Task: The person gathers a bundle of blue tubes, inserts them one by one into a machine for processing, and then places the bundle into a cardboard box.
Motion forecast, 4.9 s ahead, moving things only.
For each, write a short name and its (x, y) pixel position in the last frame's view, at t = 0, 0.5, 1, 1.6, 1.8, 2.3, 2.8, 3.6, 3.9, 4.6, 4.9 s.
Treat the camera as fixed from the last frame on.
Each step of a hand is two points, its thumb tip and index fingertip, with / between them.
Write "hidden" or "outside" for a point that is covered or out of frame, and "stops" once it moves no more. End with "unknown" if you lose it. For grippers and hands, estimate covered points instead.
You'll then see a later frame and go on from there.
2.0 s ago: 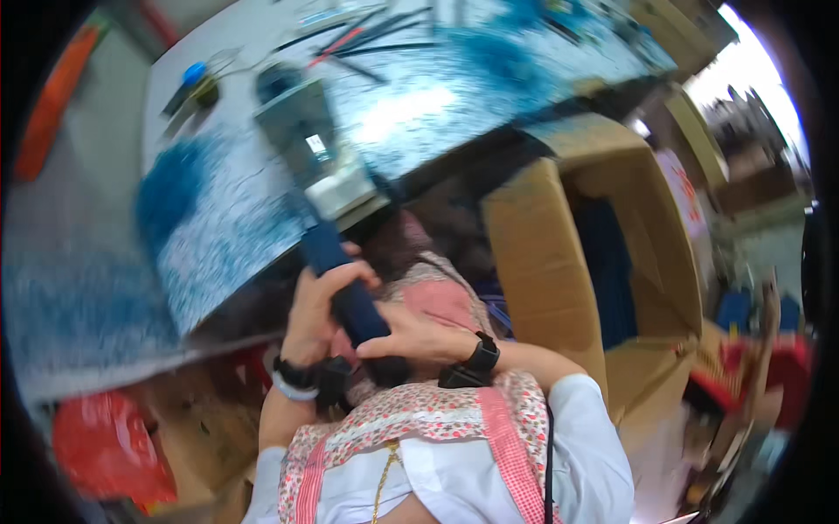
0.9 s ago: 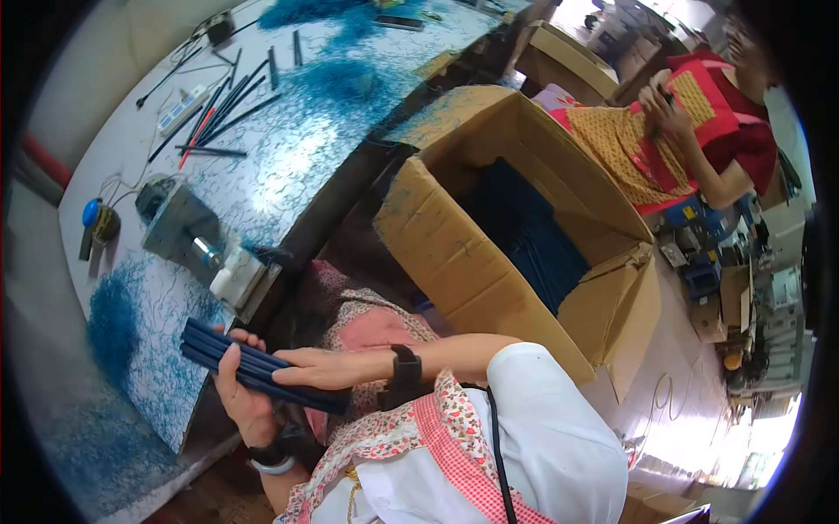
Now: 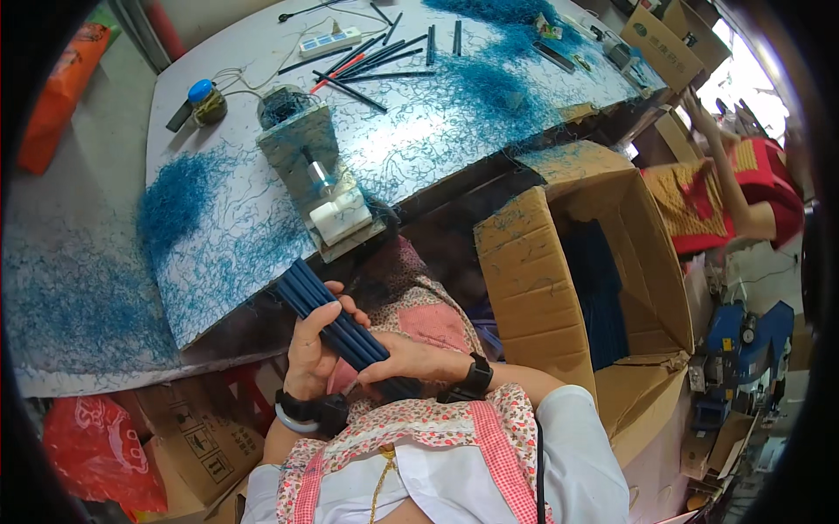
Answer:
bundle of dark blue tubes: (342, 327) (319, 338) (333, 340) (334, 300) (337, 290) (347, 317) (339, 303) (350, 298) (353, 309) (354, 283) (363, 303)
left hand: (331, 304)/(334, 283) (295, 302)/(298, 287) (315, 304)/(318, 290) (340, 274)/(336, 271) (344, 268)/(335, 260) (348, 296)/(352, 282) (354, 288)/(351, 279) (361, 275)/(359, 267) (358, 298)/(358, 290) (360, 263)/(361, 257) (369, 297)/(371, 289)
right hand: (357, 374)/(354, 370) (388, 303)/(373, 303) (373, 332)/(363, 330) (360, 324)/(359, 308) (366, 298)/(364, 286) (374, 262)/(364, 274) (376, 264)/(366, 276) (381, 296)/(373, 291) (377, 283)/(368, 280) (388, 305)/(380, 282) (383, 290)/(377, 267)

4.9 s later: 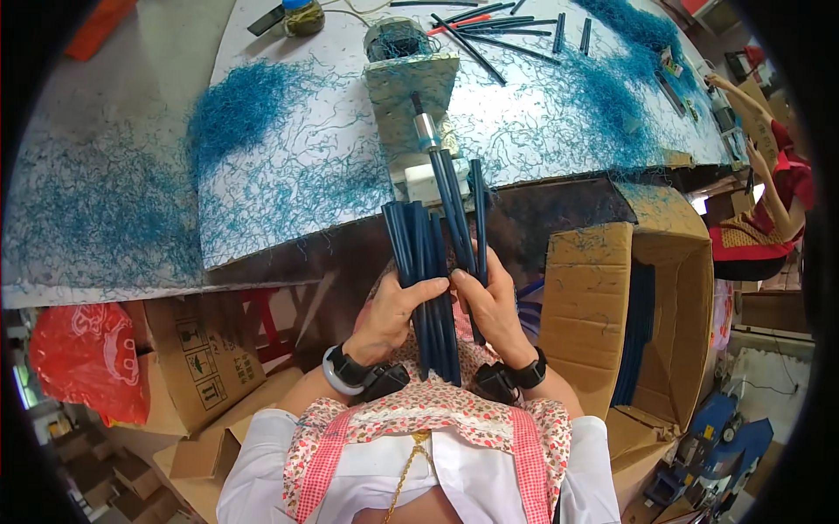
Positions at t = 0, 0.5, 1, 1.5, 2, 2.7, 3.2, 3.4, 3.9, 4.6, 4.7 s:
bundle of dark blue tubes: (433, 278) (426, 265) (442, 269) (431, 259) (438, 250) (429, 254) (446, 247) (447, 229) (456, 239) (458, 256) (460, 244)
left hand: (444, 275)/(446, 265) (437, 258)/(436, 251) (444, 260)/(446, 251) (437, 254)/(435, 241) (437, 250)/(437, 237) (420, 256)/(422, 243) (445, 228)/(446, 220) (445, 214)/(445, 208) (450, 218)/(454, 220) (453, 232)/(458, 236) (456, 222)/(462, 225)
right hand: (459, 272)/(458, 244) (460, 272)/(457, 257) (460, 270)/(459, 244) (454, 273)/(453, 251) (449, 271)/(452, 245) (446, 278)/(444, 264) (453, 279)/(454, 270) (454, 267)/(453, 257) (461, 272)/(462, 263) (464, 299)/(464, 268) (463, 289)/(462, 258)

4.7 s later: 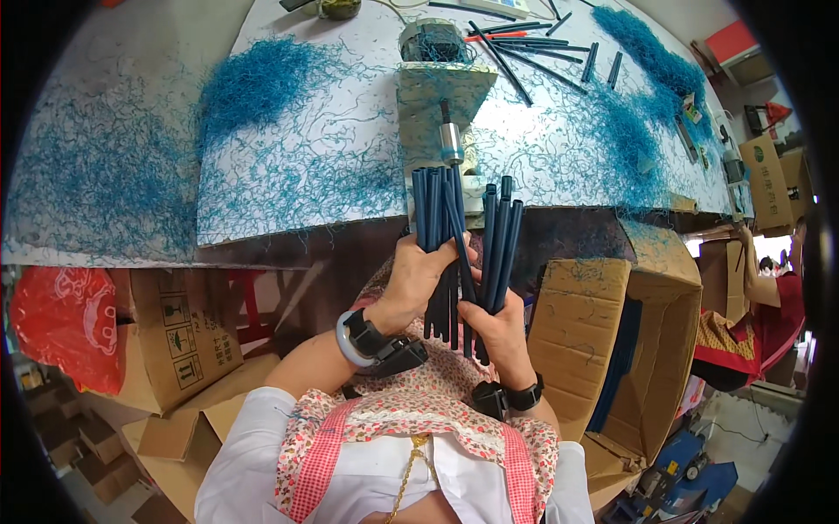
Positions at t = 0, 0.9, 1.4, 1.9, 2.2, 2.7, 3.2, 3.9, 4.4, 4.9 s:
bundle of dark blue tubes: (464, 259) (468, 272) (465, 268) (465, 272) (466, 263) (465, 261) (462, 271) (479, 273) (480, 271) (464, 258)
right hand: (461, 304)/(462, 273) (460, 314)/(465, 280) (462, 310)/(464, 281) (452, 318)/(461, 286) (457, 308)/(461, 283) (459, 314)/(460, 302) (448, 327)/(461, 291) (455, 322)/(465, 278) stops

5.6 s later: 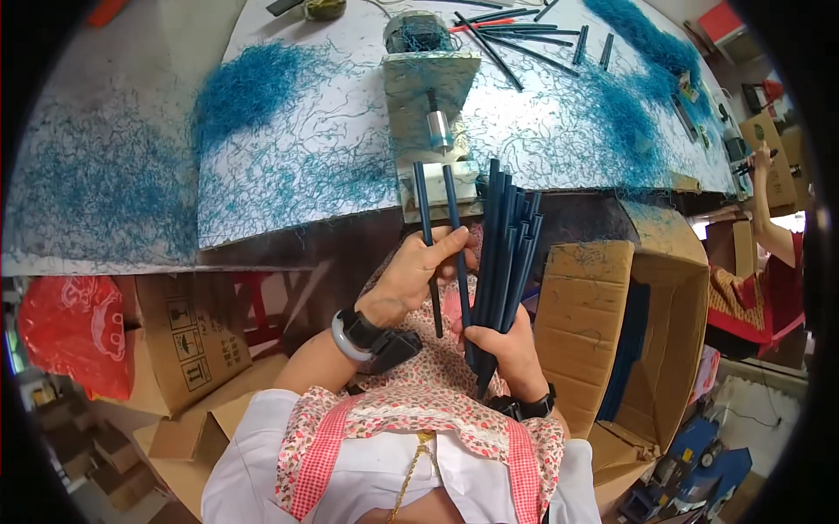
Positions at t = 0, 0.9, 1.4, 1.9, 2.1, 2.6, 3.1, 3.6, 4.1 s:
bundle of dark blue tubes: (493, 272) (493, 265) (449, 262) (441, 314) (435, 317) (400, 273) (410, 255) (411, 293) (410, 278)
left hand: (463, 230)/(470, 247) (455, 216)/(472, 235) (421, 227)/(441, 225) (425, 352)/(442, 326) (435, 362)/(443, 341) (418, 248)/(415, 219) (433, 237)/(426, 217) (428, 277)/(435, 256) (432, 261)/(432, 245)
right hand: (468, 326)/(472, 298) (469, 319)/(478, 278) (472, 334)/(478, 295) (441, 309)/(438, 304) (452, 308)/(434, 282) (439, 235)/(426, 201) (430, 289)/(434, 265) (460, 250)/(443, 258) (459, 249)/(444, 256)

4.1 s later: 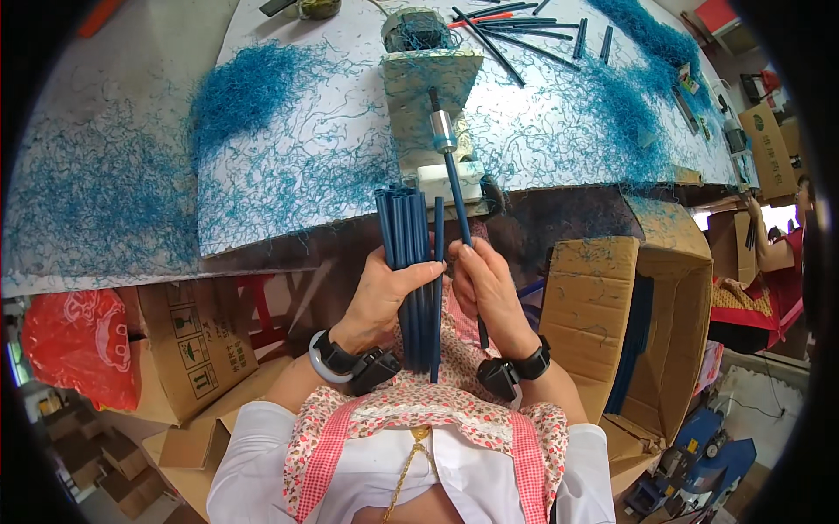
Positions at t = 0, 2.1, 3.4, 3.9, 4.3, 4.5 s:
bundle of dark blue tubes: (416, 279) (442, 271) (446, 277) (462, 254) (459, 247) (459, 257)
left hand: (438, 262)/(437, 245) (445, 264)/(443, 249) (443, 268)/(445, 258) (459, 226)/(462, 230) stops
right hand: (465, 249)/(449, 256) (463, 274)/(462, 256) (463, 285)/(459, 265) (463, 293)/(466, 263) stops

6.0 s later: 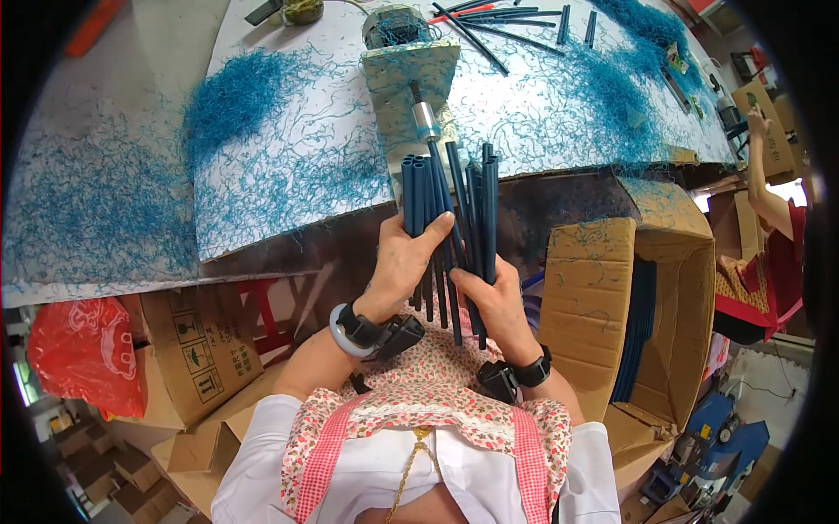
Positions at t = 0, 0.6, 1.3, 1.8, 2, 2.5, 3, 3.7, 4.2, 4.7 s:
bundle of dark blue tubes: (452, 241) (456, 240) (453, 238) (438, 236) (434, 241) (440, 231) (462, 236) (471, 235) (477, 241) (484, 249)
left hand: (448, 213)/(451, 225) (453, 198)/(455, 210) (457, 206)/(459, 216) (426, 204)/(431, 206) (434, 210)/(442, 211) (434, 194)/(442, 193) (446, 194)/(452, 204) (454, 194)/(465, 205) (459, 198)/(472, 215) (466, 207)/(474, 224)
right hand: (457, 274)/(454, 254) (457, 283)/(456, 261) (456, 290)/(455, 265) (443, 292)/(443, 266) (441, 306)/(443, 281) (447, 287)/(446, 276) (458, 288)/(461, 276) (465, 293)/(469, 263) (467, 301)/(471, 277) (468, 306)/(476, 281)

